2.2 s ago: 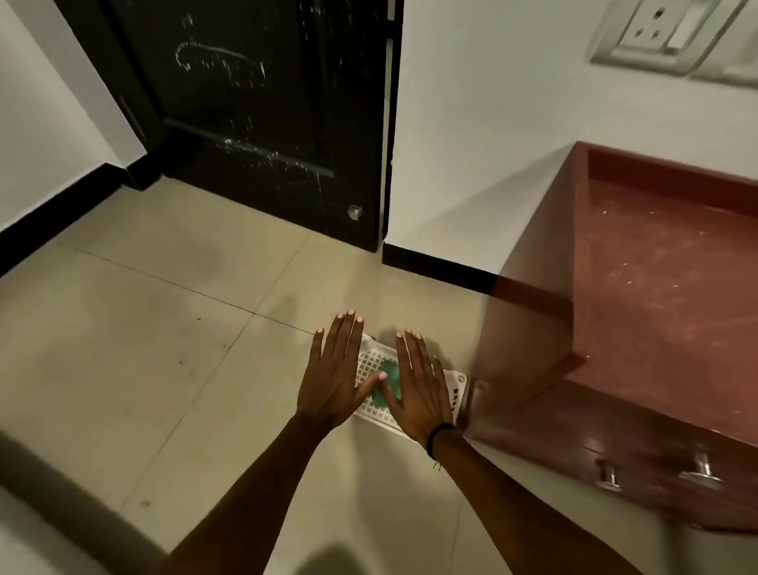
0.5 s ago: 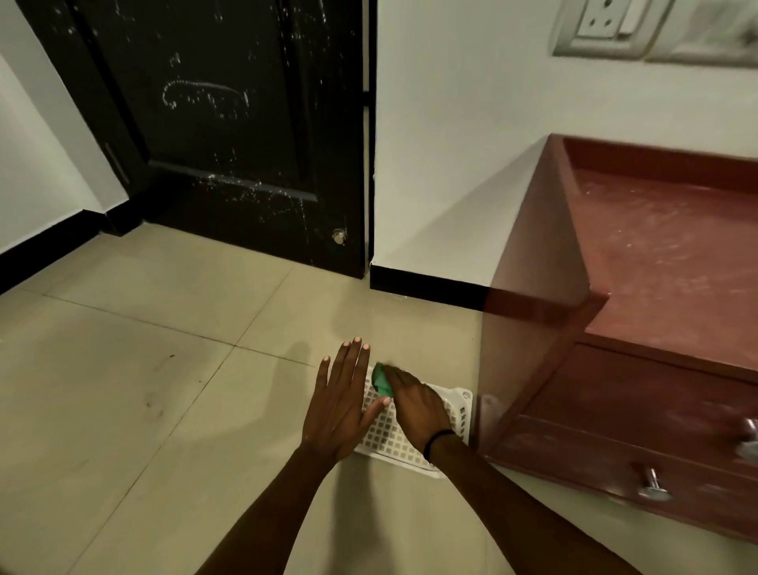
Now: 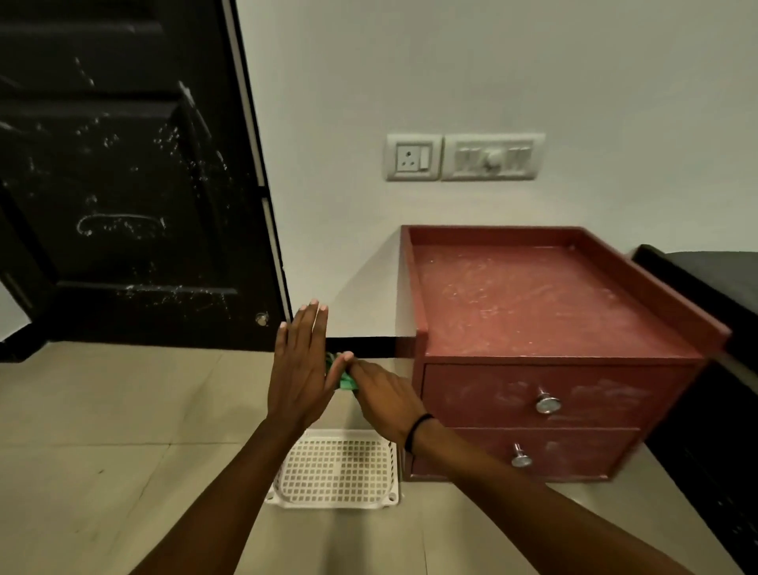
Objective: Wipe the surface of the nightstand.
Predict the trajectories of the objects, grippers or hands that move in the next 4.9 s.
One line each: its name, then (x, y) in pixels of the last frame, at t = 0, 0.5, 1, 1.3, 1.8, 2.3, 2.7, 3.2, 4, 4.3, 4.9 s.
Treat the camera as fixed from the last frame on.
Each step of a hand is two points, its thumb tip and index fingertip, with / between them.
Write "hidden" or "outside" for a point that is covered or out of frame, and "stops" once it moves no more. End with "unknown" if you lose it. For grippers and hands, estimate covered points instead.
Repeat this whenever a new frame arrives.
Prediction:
green rag: (343, 375) (418, 242) (486, 265) (469, 275) (440, 255) (444, 261) (435, 260) (550, 255) (458, 262) (492, 268) (539, 273)
left hand: (347, 349)/(321, 310) (399, 263)/(370, 213) (454, 264)/(429, 223) (451, 263)/(426, 231) (446, 252)/(427, 233) (435, 263)/(424, 242) (435, 263)/(422, 242) (438, 255)/(422, 241) (442, 258)/(427, 243) (442, 262)/(428, 244) (448, 259)/(435, 247)
right hand: (360, 386)/(341, 356) (433, 263)/(418, 217) (494, 267)/(486, 234) (476, 276)/(466, 252) (447, 265)/(442, 249) (429, 284)/(426, 254) (441, 262)/(436, 249) (549, 258)/(549, 261) (438, 283)/(434, 265) (510, 267)/(495, 258) (530, 279)/(521, 274)

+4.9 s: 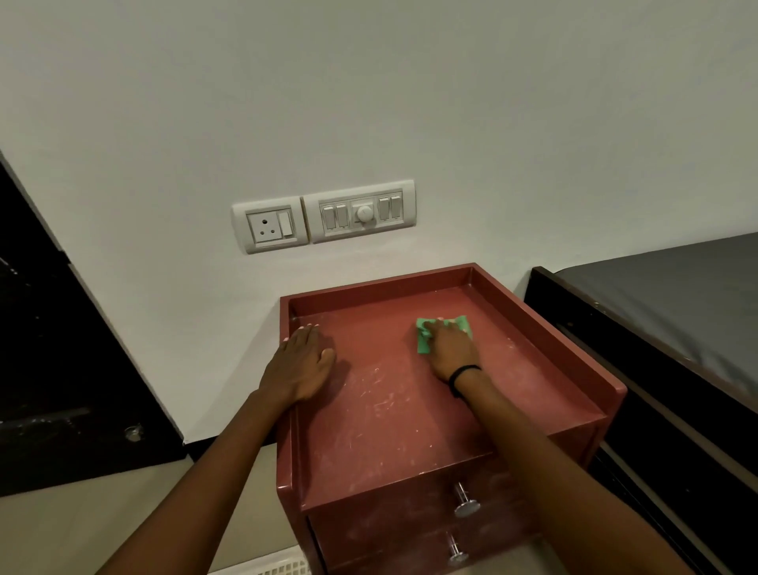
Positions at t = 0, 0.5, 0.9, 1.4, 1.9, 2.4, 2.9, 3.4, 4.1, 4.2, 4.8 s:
green rag: (438, 332) (336, 375) (468, 338) (408, 372) (358, 401) (514, 363) (335, 461) (400, 447) (420, 446) (376, 466) (458, 382)
left hand: (328, 346)/(316, 326) (322, 342)/(314, 327) (320, 342)/(312, 327) (323, 345)/(312, 334) (322, 375)/(305, 355) (324, 387)/(309, 367) (324, 398)/(314, 378) (321, 403)/(315, 375) (319, 395)/(311, 376) (321, 396)/(313, 381) (332, 368)/(313, 347)
right hand: (431, 341)/(422, 332) (338, 386)/(331, 379) (476, 341)/(462, 334) (400, 384)/(389, 373) (366, 411)/(352, 397) (524, 377)/(508, 360) (333, 490)/(333, 483) (438, 473)/(400, 441) (421, 464)/(397, 438) (367, 490)/(345, 463) (477, 385)/(453, 367)

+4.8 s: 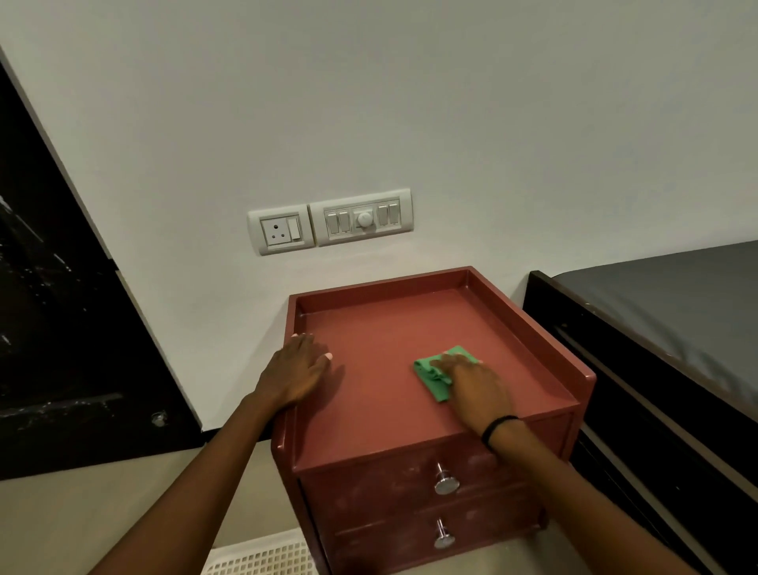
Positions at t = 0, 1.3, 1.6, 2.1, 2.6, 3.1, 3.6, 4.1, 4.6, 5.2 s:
green rag: (442, 371) hidden (315, 324) (336, 319) (445, 298) (347, 322) (377, 320) (430, 320) (332, 374) (483, 340)
left hand: (326, 354)/(312, 337) (321, 330)/(307, 315) (314, 323)/(307, 314) (308, 325)/(297, 312) (306, 322)/(296, 309) (307, 318)/(300, 310) (307, 323)/(298, 313) (309, 330)/(300, 319) (312, 342)/(302, 332) (309, 357)/(302, 348)

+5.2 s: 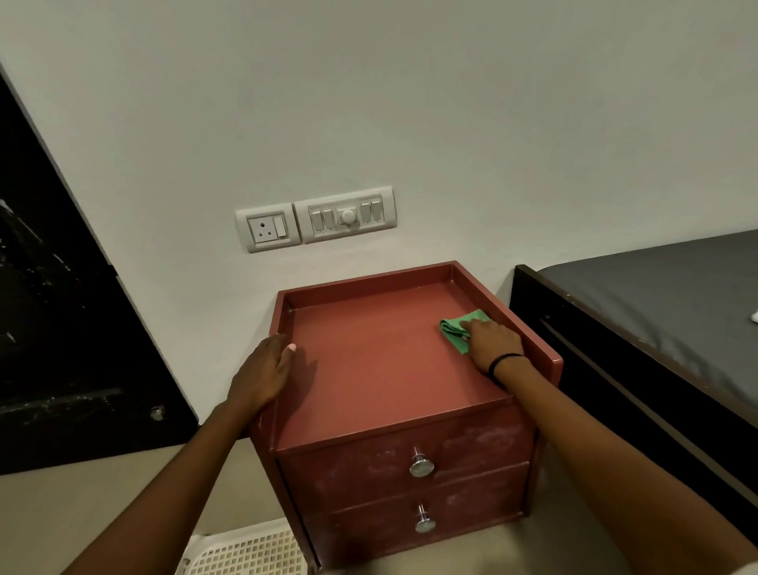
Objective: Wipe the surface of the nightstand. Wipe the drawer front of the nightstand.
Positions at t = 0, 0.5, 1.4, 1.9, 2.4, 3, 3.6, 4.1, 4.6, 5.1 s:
green rag: (462, 330) (349, 393) (413, 424) (327, 487) (342, 478) (355, 475) (377, 477) (414, 483) (420, 477) (504, 433)
left hand: (290, 345)/(286, 337) (288, 356)/(287, 353) (318, 450)/(320, 413) (317, 463)/(326, 417) (316, 464)/(325, 418) (329, 466)/(332, 416) (346, 467)/(355, 420) (367, 485)/(380, 429) (379, 481)/(393, 426) (382, 483)/(399, 425)
right hand: (472, 333)/(466, 328) (348, 402)/(347, 397) (422, 459)/(413, 420) (292, 507)/(291, 487) (355, 484)/(343, 470) (349, 507)/(353, 467) (399, 471)/(392, 459) (423, 499)/(427, 459) (423, 499)/(425, 455) (502, 463)/(528, 420)

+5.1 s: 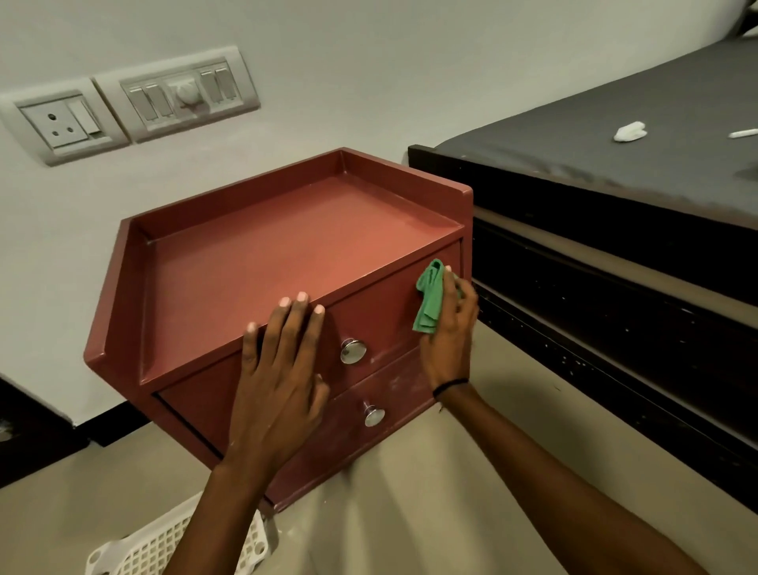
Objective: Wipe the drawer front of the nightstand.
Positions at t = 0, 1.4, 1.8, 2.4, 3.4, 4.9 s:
green rag: (430, 295) (343, 387) (344, 387) (442, 298) (303, 432) (336, 449)
left hand: (310, 381)/(312, 309) (306, 391)/(311, 318) (303, 390)/(306, 318) (266, 422)/(277, 357) (205, 440)/(256, 379) (229, 448)/(279, 396)
right hand: (435, 328)/(451, 271) (340, 428)/(357, 372) (361, 418)/(357, 367) (432, 311)/(458, 298) (310, 471)/(308, 428) (339, 463)/(345, 444)

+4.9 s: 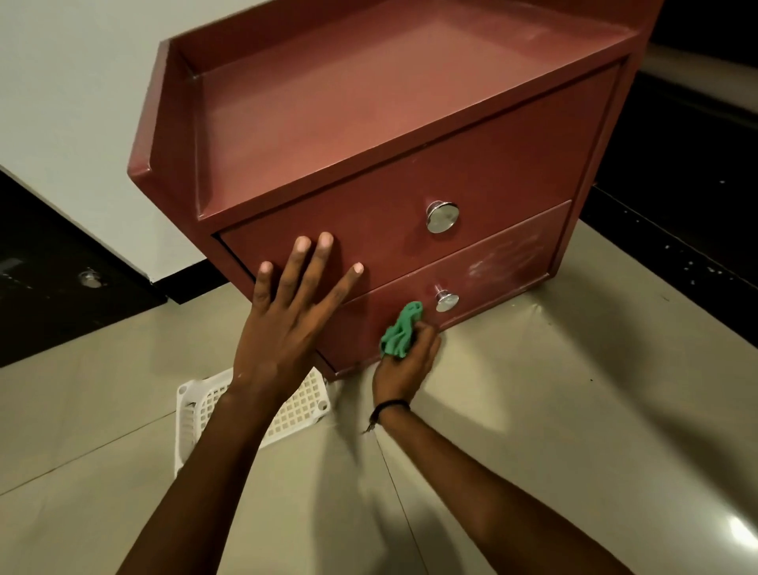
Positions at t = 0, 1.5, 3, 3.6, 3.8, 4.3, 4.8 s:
green rag: (402, 330) (442, 293) (552, 237) (466, 298) (502, 280) (467, 304) (394, 318)
left hand: (296, 311)/(351, 260) (350, 313)/(363, 262) (412, 305)/(430, 250) (412, 308)/(433, 252) (400, 316)/(420, 260) (388, 324)/(409, 268) (389, 316)/(398, 268)
right hand: (403, 343)/(412, 326) (447, 328)/(452, 295) (534, 263)/(547, 246) (471, 320)/(474, 291) (495, 296)/(506, 275) (457, 328)/(470, 302) (394, 327)/(383, 317)

